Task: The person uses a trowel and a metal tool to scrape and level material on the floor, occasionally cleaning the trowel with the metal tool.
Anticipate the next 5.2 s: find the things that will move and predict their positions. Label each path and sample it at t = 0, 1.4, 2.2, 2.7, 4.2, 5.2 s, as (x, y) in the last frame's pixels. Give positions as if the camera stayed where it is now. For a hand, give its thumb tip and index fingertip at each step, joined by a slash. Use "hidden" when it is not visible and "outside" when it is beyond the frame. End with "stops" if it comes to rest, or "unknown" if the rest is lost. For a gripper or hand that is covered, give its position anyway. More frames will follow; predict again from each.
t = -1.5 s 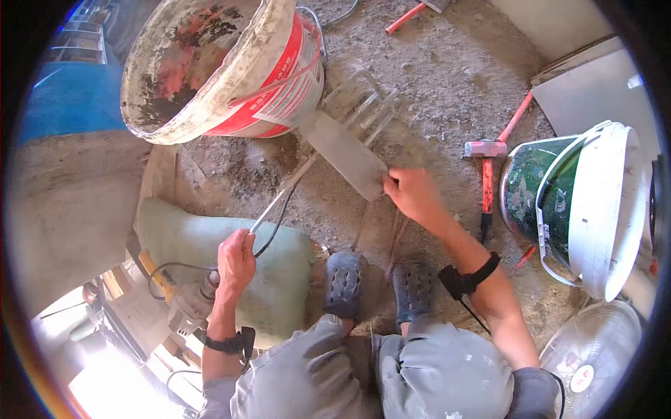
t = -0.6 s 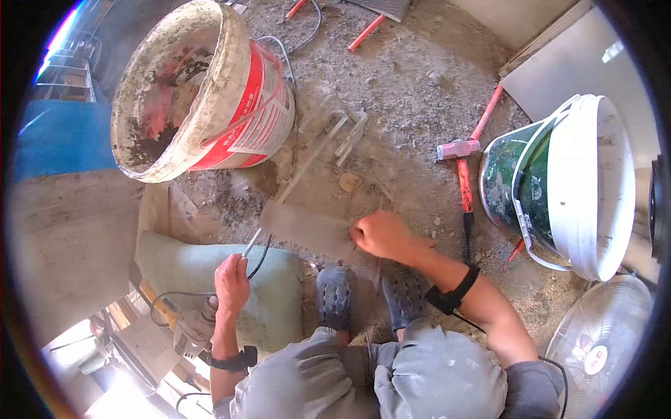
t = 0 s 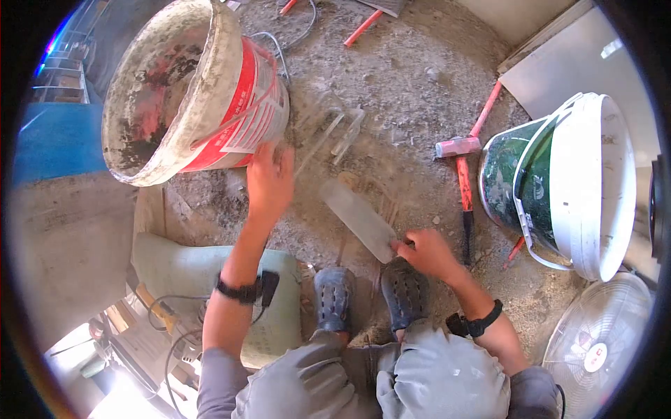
steel trowel with wooden handle: (367, 227) (419, 229) (426, 214) (424, 207) (358, 168) (339, 149)
electric mixer with long metal paddle: (255, 225) (270, 246) (284, 232) (289, 228) (298, 216) (293, 218)
left hand: (286, 151)/(281, 145) (375, 171)/(341, 129) (373, 189)/(380, 163) (381, 195)/(379, 160) (313, 176)/(308, 175) (304, 213)/(300, 216)
right hand: (395, 246)/(413, 250) (434, 253)/(441, 256) (438, 242)/(445, 249) (433, 239)/(438, 241) (364, 204)/(367, 214) (331, 181)/(329, 193)

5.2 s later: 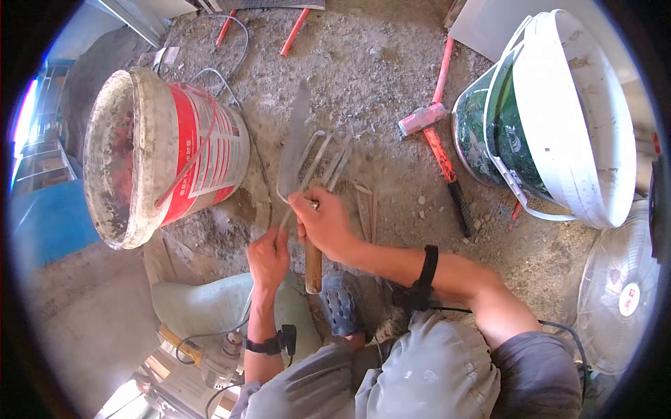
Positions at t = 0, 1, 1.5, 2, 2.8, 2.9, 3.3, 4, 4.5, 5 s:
steel trowel with wooden handle: (291, 162) (292, 149) (314, 186) (331, 126) (310, 188) (302, 183) (317, 173) (329, 163) (326, 163) (334, 183)
electric mixer with long metal paddle: (277, 237) (274, 239) (268, 248) (266, 253) stops
right hand: (291, 196)/(295, 207) (281, 181)/(284, 192) (328, 212)/(334, 226) (333, 198)/(342, 202) (368, 236)/(386, 240) (362, 239)/(380, 240) (366, 244)/(383, 241) (368, 236)/(382, 243) (372, 238)/(386, 247) (392, 230)/(403, 240)

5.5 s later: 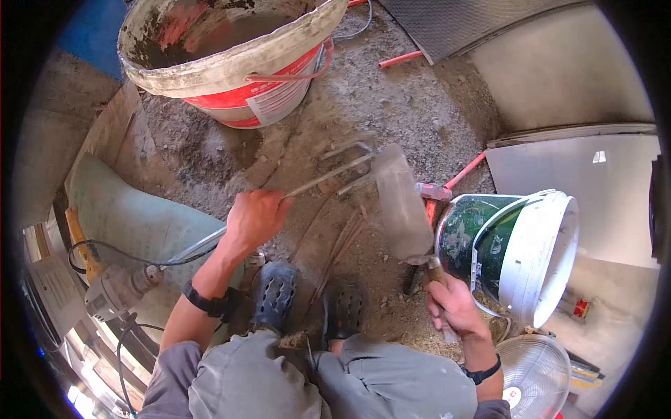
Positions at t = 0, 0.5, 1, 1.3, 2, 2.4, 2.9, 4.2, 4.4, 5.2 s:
steel trowel with wooden handle: (406, 218) (431, 187) (420, 202) (429, 199) (434, 152) (456, 140) (466, 160) (416, 200) (404, 212) (396, 209)
electric mixer with long metal paddle: (256, 214) (256, 213) (256, 213) (256, 213) (258, 212) (257, 212) (259, 211) (268, 206) stops
right hand: (429, 283)/(427, 292) (474, 263)/(478, 256) (481, 248)/(483, 246) (483, 238)/(486, 235) (501, 202)/(503, 199) (522, 187)/(521, 184) (471, 272)/(485, 262) (426, 274)/(440, 267) (429, 271)/(438, 267) (433, 258)/(437, 254)

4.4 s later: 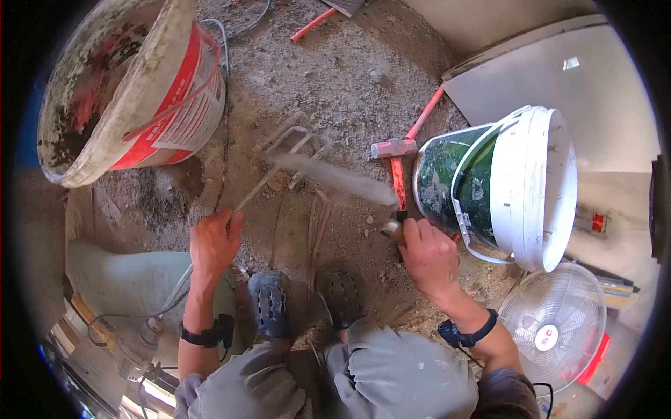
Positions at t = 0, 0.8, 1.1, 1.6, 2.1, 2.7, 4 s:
steel trowel with wooden handle: (356, 185) (346, 185) (346, 190) (396, 142) (377, 128) (273, 214) (415, 99)
right hand: (406, 241)/(413, 234) (407, 224)/(409, 219) (411, 225)/(411, 223) (425, 209)/(435, 206) (349, 263)/(371, 259) (215, 272)/(235, 279) (325, 160)/(331, 168)

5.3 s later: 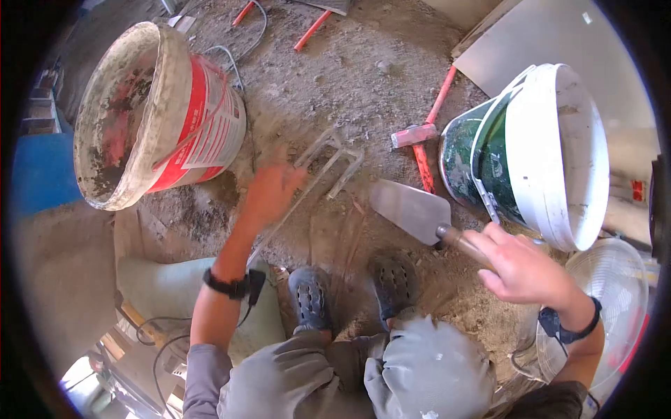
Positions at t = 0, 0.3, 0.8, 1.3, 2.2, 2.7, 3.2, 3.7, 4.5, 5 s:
steel trowel with wooden handle: (421, 216) (402, 184) (329, 78) (215, 176) (181, 180) (198, 204) (187, 198) (260, 185) (235, 215) (117, 192)
electric mixer with long metal paddle: (269, 237) (264, 240) (266, 243) (261, 250) (260, 249) (259, 251) (260, 251) (250, 259) (270, 234) (263, 241)
left hand: (302, 176)/(290, 179) (292, 208)/(281, 214) (297, 212)/(286, 217) (298, 216)/(292, 218) (288, 214)/(282, 214) (297, 215)/(290, 218) (293, 217)/(288, 218) (288, 230)/(279, 228) (277, 240)/(268, 239) (286, 226)/(275, 225)
right hand: (487, 273)/(475, 242) (497, 195)/(505, 165) (561, 17)/(532, 73) (183, 119)/(200, 129) (161, 195)/(179, 193) (178, 185)/(198, 189) (166, 180)/(193, 175) (239, 266)/(236, 252) (226, 334)/(244, 319) (141, 209)/(150, 182)

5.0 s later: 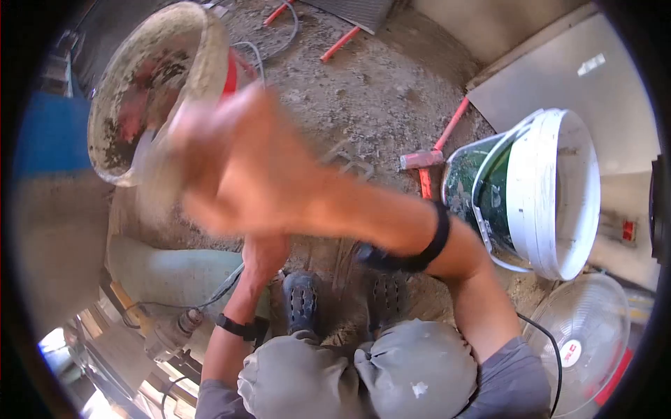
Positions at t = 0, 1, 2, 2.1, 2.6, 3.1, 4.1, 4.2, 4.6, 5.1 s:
steel trowel with wooden handle: (155, 168) (293, 125) (300, 124) (295, 123) (303, 117) (313, 127) (302, 119) (299, 119) (306, 130) (294, 122)
right hand: (179, 189)/(192, 165) (269, 32)/(279, 49) (303, 48)/(310, 67) (319, 34)/(326, 56) (325, 35)/(330, 47) (318, 54)/(323, 68) (270, 40)/(281, 59) (269, 38)/(284, 61) (270, 51)/(279, 71) (263, 45)/(273, 63)

